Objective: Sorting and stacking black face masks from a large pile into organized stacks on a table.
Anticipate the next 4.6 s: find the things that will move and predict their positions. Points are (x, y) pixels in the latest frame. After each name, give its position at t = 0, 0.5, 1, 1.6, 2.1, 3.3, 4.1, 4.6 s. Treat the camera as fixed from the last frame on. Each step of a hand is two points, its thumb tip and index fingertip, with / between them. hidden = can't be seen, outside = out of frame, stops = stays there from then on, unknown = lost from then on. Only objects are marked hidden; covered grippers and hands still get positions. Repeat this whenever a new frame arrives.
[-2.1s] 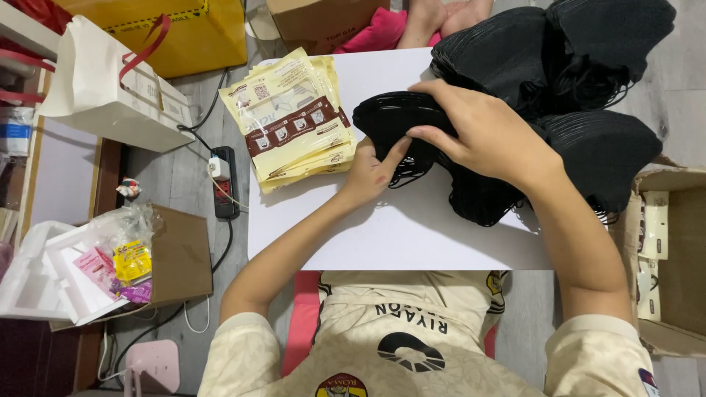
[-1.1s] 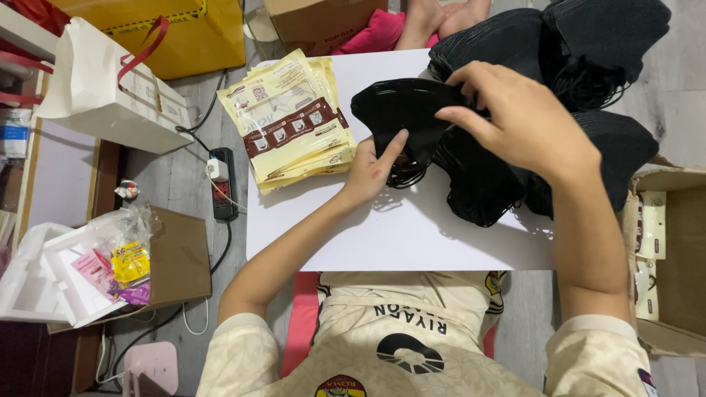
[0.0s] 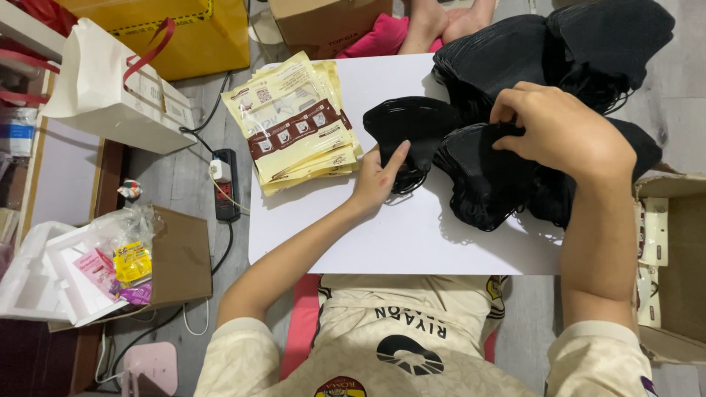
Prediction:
stack of black face masks: (410, 132) (401, 126) (392, 114) (402, 124) (403, 125) (389, 120) (394, 120) (393, 112)
black face mask: (488, 163) (488, 163) (488, 163) (485, 162) (488, 160) (469, 142) (488, 135) (405, 169)
left hand: (408, 144)/(387, 172) (399, 139)/(382, 168) (388, 125)/(383, 143) (398, 137)/(399, 155) (399, 138)/(396, 157) (399, 137)/(389, 159) (391, 133)/(391, 153) (395, 132)/(393, 147)
right hand: (501, 146)/(499, 127) (508, 146)/(506, 127) (509, 144)/(509, 127) (511, 144)/(519, 132) (512, 137)/(519, 127) (491, 96)/(486, 97) (508, 95)/(491, 90) (413, 150)/(416, 143)

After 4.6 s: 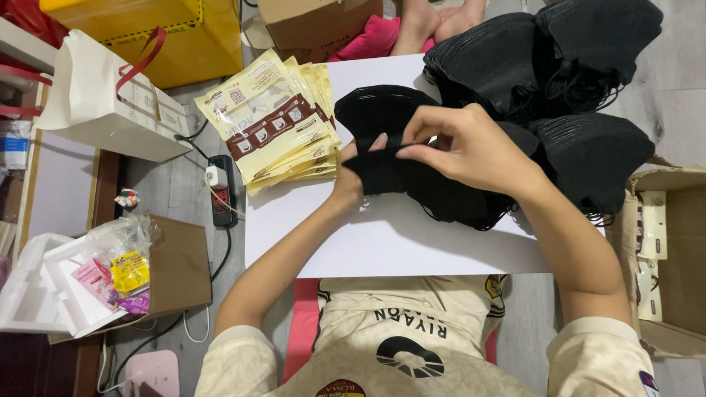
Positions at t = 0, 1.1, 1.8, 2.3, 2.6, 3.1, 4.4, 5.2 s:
stack of black face masks: (383, 115) (392, 127) (390, 131) (390, 129) (385, 124) (389, 126) stops
black face mask: (395, 172) (393, 140) (392, 140) hidden hidden hidden hidden hidden
black face mask: (437, 202) (417, 217) (417, 217) (417, 217) (417, 217) (414, 216) (413, 234) (405, 207)
left hand: (386, 135)/(384, 149) (385, 164)/(385, 164) (346, 147)/(383, 130) (389, 143)/(394, 156) (384, 138)/(362, 168) (381, 146)/(375, 172) (386, 147)/(384, 169) (388, 150)/(386, 168)
right hand: (402, 153)/(404, 145) (401, 108)/(429, 92) (401, 117)/(411, 86) (403, 120)/(413, 87) (419, 145)/(444, 142) (427, 228)/(399, 207) (422, 212)/(400, 195) (423, 211)/(400, 179)

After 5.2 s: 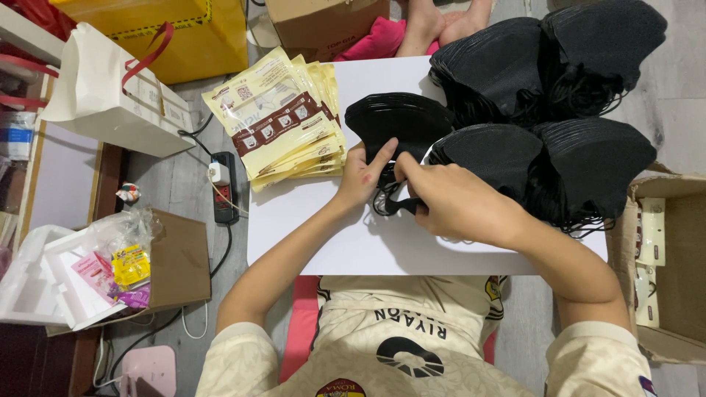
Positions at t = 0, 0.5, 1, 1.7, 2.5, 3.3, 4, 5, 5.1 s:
stack of black face masks: (398, 127) (397, 127) (389, 126) (394, 127) (392, 125) (396, 131) (397, 132) (393, 144) (393, 144)
black face mask: (410, 206) (433, 172) (456, 133) (470, 176) (394, 183) (397, 141) (398, 142) hidden hidden
left hand: (393, 149)/(391, 167) (395, 149)/(388, 173) (395, 141)/(370, 171) (394, 140)/(374, 166) (394, 137)/(386, 147) (378, 145)/(378, 144) (367, 146)/(376, 135) (409, 175)/(413, 135) (411, 174)/(412, 134)
right hand: (427, 211)/(406, 179) (440, 177)/(419, 169) (451, 138)/(459, 124) (494, 145)/(484, 118) (401, 174)/(421, 164) (400, 117)/(439, 124) (398, 110)/(434, 94) (405, 128)/(421, 109) (404, 127)/(419, 110)

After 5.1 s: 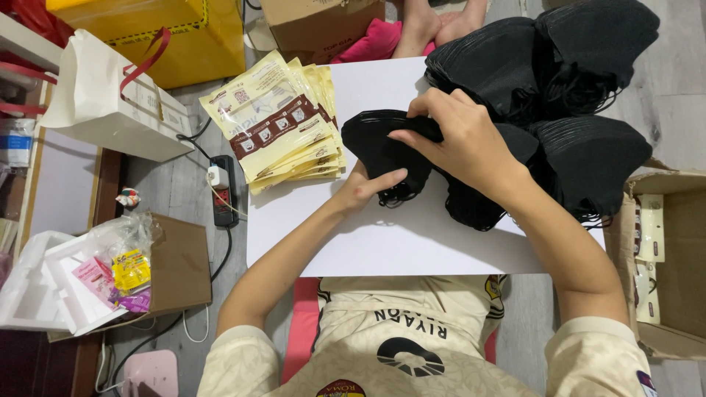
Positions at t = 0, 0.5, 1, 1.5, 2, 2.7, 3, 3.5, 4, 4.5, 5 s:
stack of black face masks: (388, 147) (393, 141) (396, 139) (396, 135) (399, 137) (401, 136) (399, 131) (388, 121) stops
left hand: (407, 176)/(407, 137) (402, 159)/(412, 148) (400, 152)/(409, 142) (405, 154)/(403, 152) (402, 148)/(408, 152) (405, 153)/(413, 151) (395, 150)/(406, 148) (385, 137)/(394, 148) (385, 137)/(393, 149) (385, 138)/(373, 162) (385, 137)/(367, 163)
right hand: (398, 130)/(412, 113) (401, 126)/(414, 101) (418, 132)/(422, 108) (420, 127)/(425, 108) (425, 137)/(429, 114) (437, 138)/(440, 120) (445, 158)/(444, 108) (494, 144)/(495, 120) (497, 148)/(497, 127) (498, 149)/(502, 126) (497, 145)/(508, 134)

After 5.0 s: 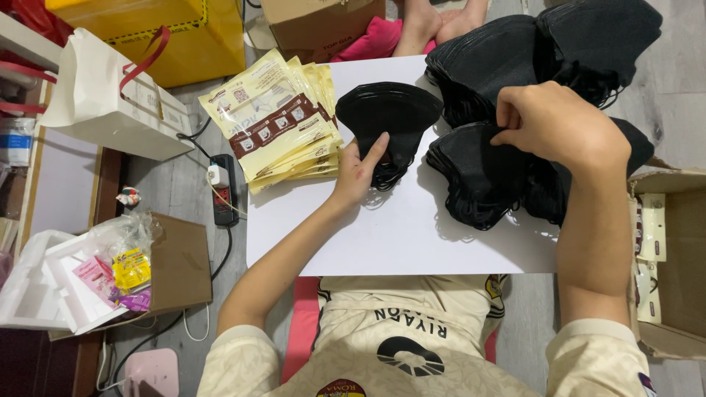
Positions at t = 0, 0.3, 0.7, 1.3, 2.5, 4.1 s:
black face mask: (480, 160) (480, 159) (482, 159) (488, 152) (508, 102) (601, 65)
left hand: (386, 137)/(367, 163) (383, 134)/(388, 146) (384, 133)/(367, 161) (384, 133)/(371, 157) (382, 134)/(388, 140) (384, 138)/(387, 148)
right hand: (498, 145)/(510, 134) (500, 140)/(514, 133) (503, 140)/(515, 130) (506, 130)/(504, 116) (532, 66)/(529, 64) (658, 34)/(654, 35)

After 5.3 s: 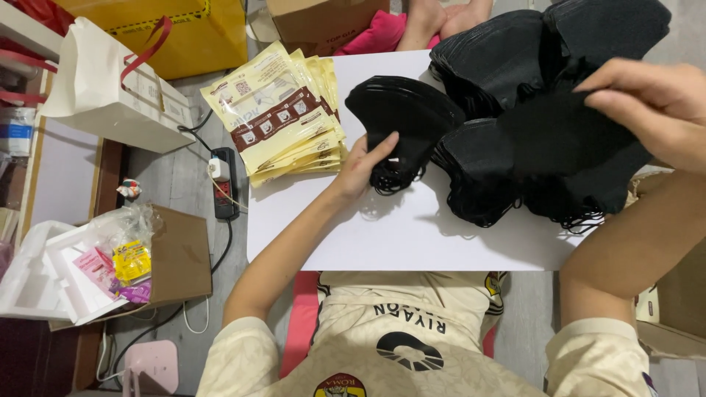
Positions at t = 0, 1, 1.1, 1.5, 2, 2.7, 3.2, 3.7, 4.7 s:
stack of black face masks: (403, 121) (473, 137) (459, 133) (395, 110) (402, 120) (396, 128) (396, 128) (395, 129) (393, 158)
black face mask: (576, 146) (647, 159) (616, 125) (512, 145) (399, 192) (397, 138) (397, 136) hidden hidden
left hand: (396, 137)/(409, 139) (454, 150)/(457, 160) (442, 150)/(449, 157) (392, 128)/(402, 137) (397, 135)/(402, 132) (380, 149)/(391, 140) (374, 148)/(390, 134) (365, 148)/(387, 128) (379, 136)/(390, 122)
right hand: (589, 95)/(578, 101) (668, 78)/(655, 94) (658, 60)/(645, 65) (544, 108)/(519, 102) (423, 176)/(429, 168) (414, 113)/(444, 118) (414, 106)/(443, 116) (415, 115)/(426, 74) (406, 144)/(410, 123)

